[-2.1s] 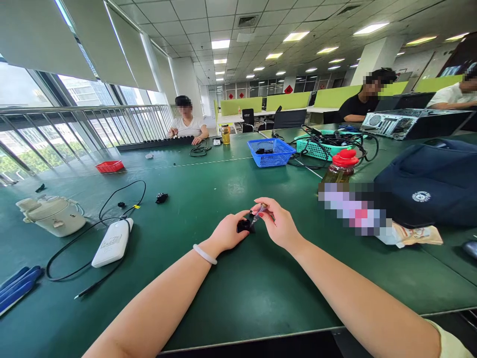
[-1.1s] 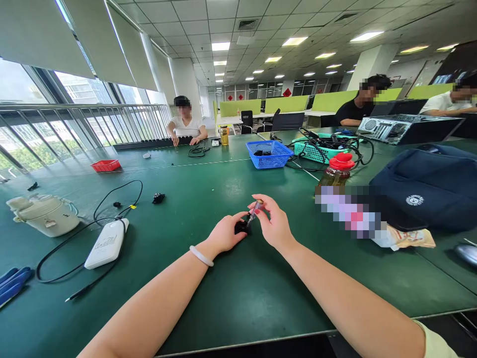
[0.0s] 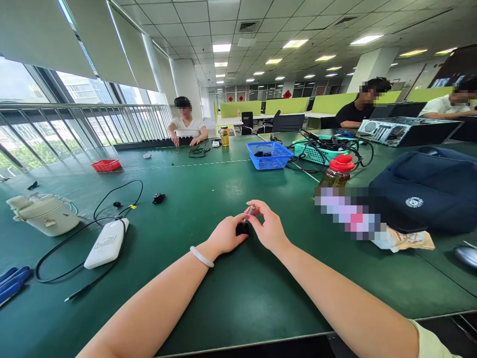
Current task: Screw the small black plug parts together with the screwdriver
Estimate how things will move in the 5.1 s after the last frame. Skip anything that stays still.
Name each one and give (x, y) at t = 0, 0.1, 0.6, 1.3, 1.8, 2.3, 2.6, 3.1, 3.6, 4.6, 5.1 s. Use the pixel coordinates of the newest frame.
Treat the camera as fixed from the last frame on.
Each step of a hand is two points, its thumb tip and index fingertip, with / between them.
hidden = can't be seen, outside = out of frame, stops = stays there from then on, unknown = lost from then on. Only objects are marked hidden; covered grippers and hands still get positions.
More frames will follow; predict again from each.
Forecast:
small screwdriver: (250, 213) (250, 213) (251, 213) (267, 205) (264, 209) (265, 211) (264, 211) (263, 211) (261, 210) (260, 213) (260, 214)
black plug body: (243, 229) (242, 229) (242, 227) (243, 229) (243, 229) (203, 225) (158, 210) hidden hidden (152, 211) (150, 219)
left hand: (245, 236)/(250, 220) (245, 236)/(250, 221) (245, 231)/(250, 215) (234, 220)/(238, 222) (249, 233)/(251, 223) (207, 226)/(210, 221) (161, 213)/(163, 207) (154, 209)/(155, 205) (153, 214)/(156, 204) (153, 213)/(157, 209) (151, 207)/(152, 205)
right hand: (249, 215)/(246, 206) (248, 215)/(247, 208) (250, 215)/(247, 207) (265, 204)/(267, 203) (265, 204)/(267, 204) (267, 204)/(269, 204) (266, 205)/(267, 205) (264, 205)/(265, 205) (262, 206)/(263, 205) stops

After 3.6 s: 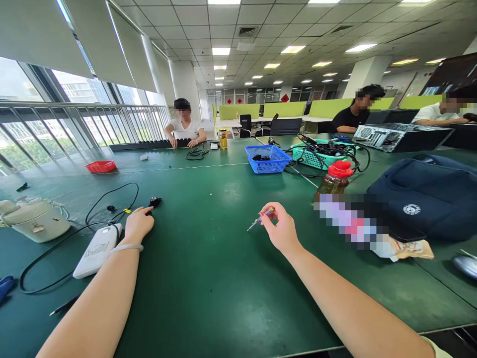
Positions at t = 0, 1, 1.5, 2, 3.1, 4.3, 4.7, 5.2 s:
left hand: (149, 219)/(152, 209) (149, 218)/(153, 215) (147, 213)/(149, 210) (141, 217)/(146, 216) (143, 219)/(146, 219) unknown

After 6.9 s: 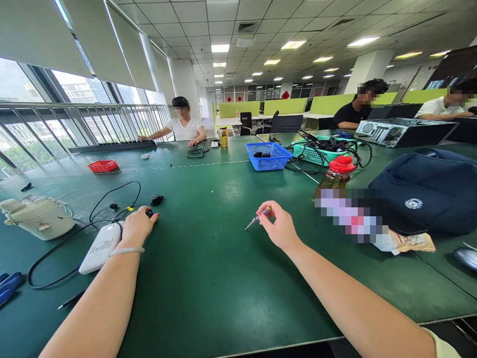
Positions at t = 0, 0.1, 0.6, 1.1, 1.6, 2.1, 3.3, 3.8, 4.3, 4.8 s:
small screwdriver: (257, 218) (257, 218) (257, 218) (257, 218) (261, 215) (275, 209) (267, 212) stops
black plug body: (150, 214) (150, 214) (149, 215) (149, 215) (181, 207) (208, 231) (229, 234) (243, 231) stops
left hand: (157, 213)/(149, 209) (157, 213)/(149, 209) (157, 213)/(149, 212) (154, 214)/(148, 212) (187, 206)/(181, 201) (218, 235)/(216, 228) (229, 237)/(236, 233) (241, 237)/(252, 234) (241, 237)/(244, 220) (240, 238)/(242, 221)
right hand: (259, 213)/(260, 213) (258, 213)/(260, 213) (258, 213)/(260, 213) (258, 213)/(259, 213) (263, 210)/(263, 210) (271, 205)/(273, 202) (260, 213)/(265, 219) stops

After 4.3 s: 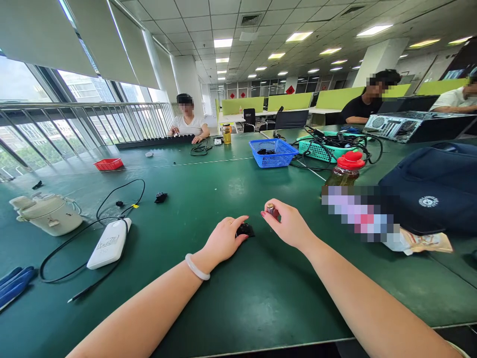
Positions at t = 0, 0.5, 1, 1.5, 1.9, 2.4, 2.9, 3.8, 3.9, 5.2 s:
small screwdriver: (271, 211) (270, 212) (269, 212) (274, 211) (258, 219) (256, 223) (278, 209) (252, 228) (250, 231) (237, 231)
black plug body: (245, 231) (245, 231) (244, 231) (241, 228) (236, 224) stops
left hand: (245, 235)/(248, 218) (244, 235)/(246, 219) (244, 236)/(246, 219) (241, 231)/(241, 216) (237, 228)/(237, 217) stops
right hand: (263, 212)/(268, 217) (262, 213)/(267, 218) (260, 213)/(266, 218) (270, 208)/(271, 209) (260, 220)/(258, 222) (256, 224)/(253, 225) (274, 204)/(276, 207) (252, 229)/(246, 231) (252, 233)/(245, 237) (233, 257)/(229, 259)

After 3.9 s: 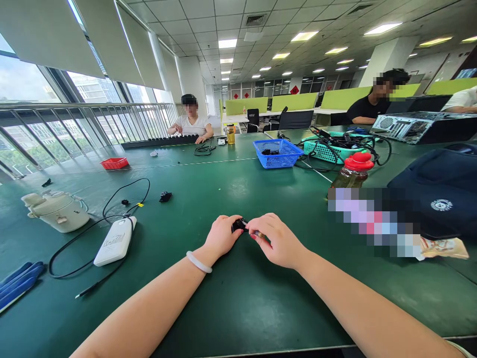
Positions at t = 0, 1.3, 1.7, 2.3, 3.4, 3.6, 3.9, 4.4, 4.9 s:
small screwdriver: (256, 232) (242, 231) (242, 231) (242, 229) (260, 219) (256, 222) (254, 222) (261, 218) (253, 220)
left hand: (240, 230)/(242, 219) (238, 228)/(242, 219) (239, 227)/(242, 219) (237, 228)/(241, 218) (242, 233)/(245, 221) (244, 235)/(247, 223) (244, 234)/(248, 222) (244, 234)/(247, 222) (245, 236)/(250, 225)
right hand: (258, 234)/(251, 237) (238, 257)/(234, 259) (239, 254)/(229, 256) (242, 247)/(234, 251) (262, 216)/(257, 211) (255, 222)/(248, 212) (254, 223)/(245, 217) (267, 218)/(260, 204) (257, 220)/(245, 211)

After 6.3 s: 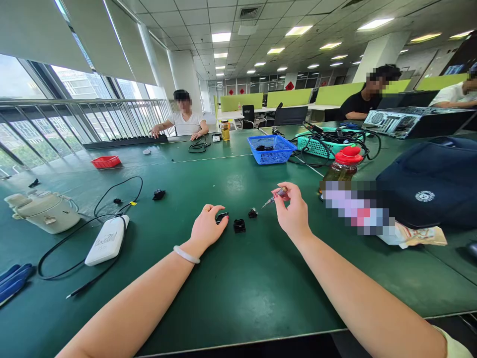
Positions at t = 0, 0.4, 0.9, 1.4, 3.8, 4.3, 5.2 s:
small screwdriver: (275, 197) (261, 204) (262, 205) (262, 207) (259, 206) stops
black plug body: (239, 226) (239, 226) (238, 227) hidden hidden (149, 209) (147, 207)
left hand: (226, 216)/(224, 210) (229, 218)/(230, 217) (243, 231)/(245, 222) (212, 221)/(222, 219) unknown
right hand: (278, 194)/(277, 187) (264, 202)/(263, 199) (265, 201)/(265, 195) (265, 203)/(265, 198) (258, 210)/(250, 202) stops

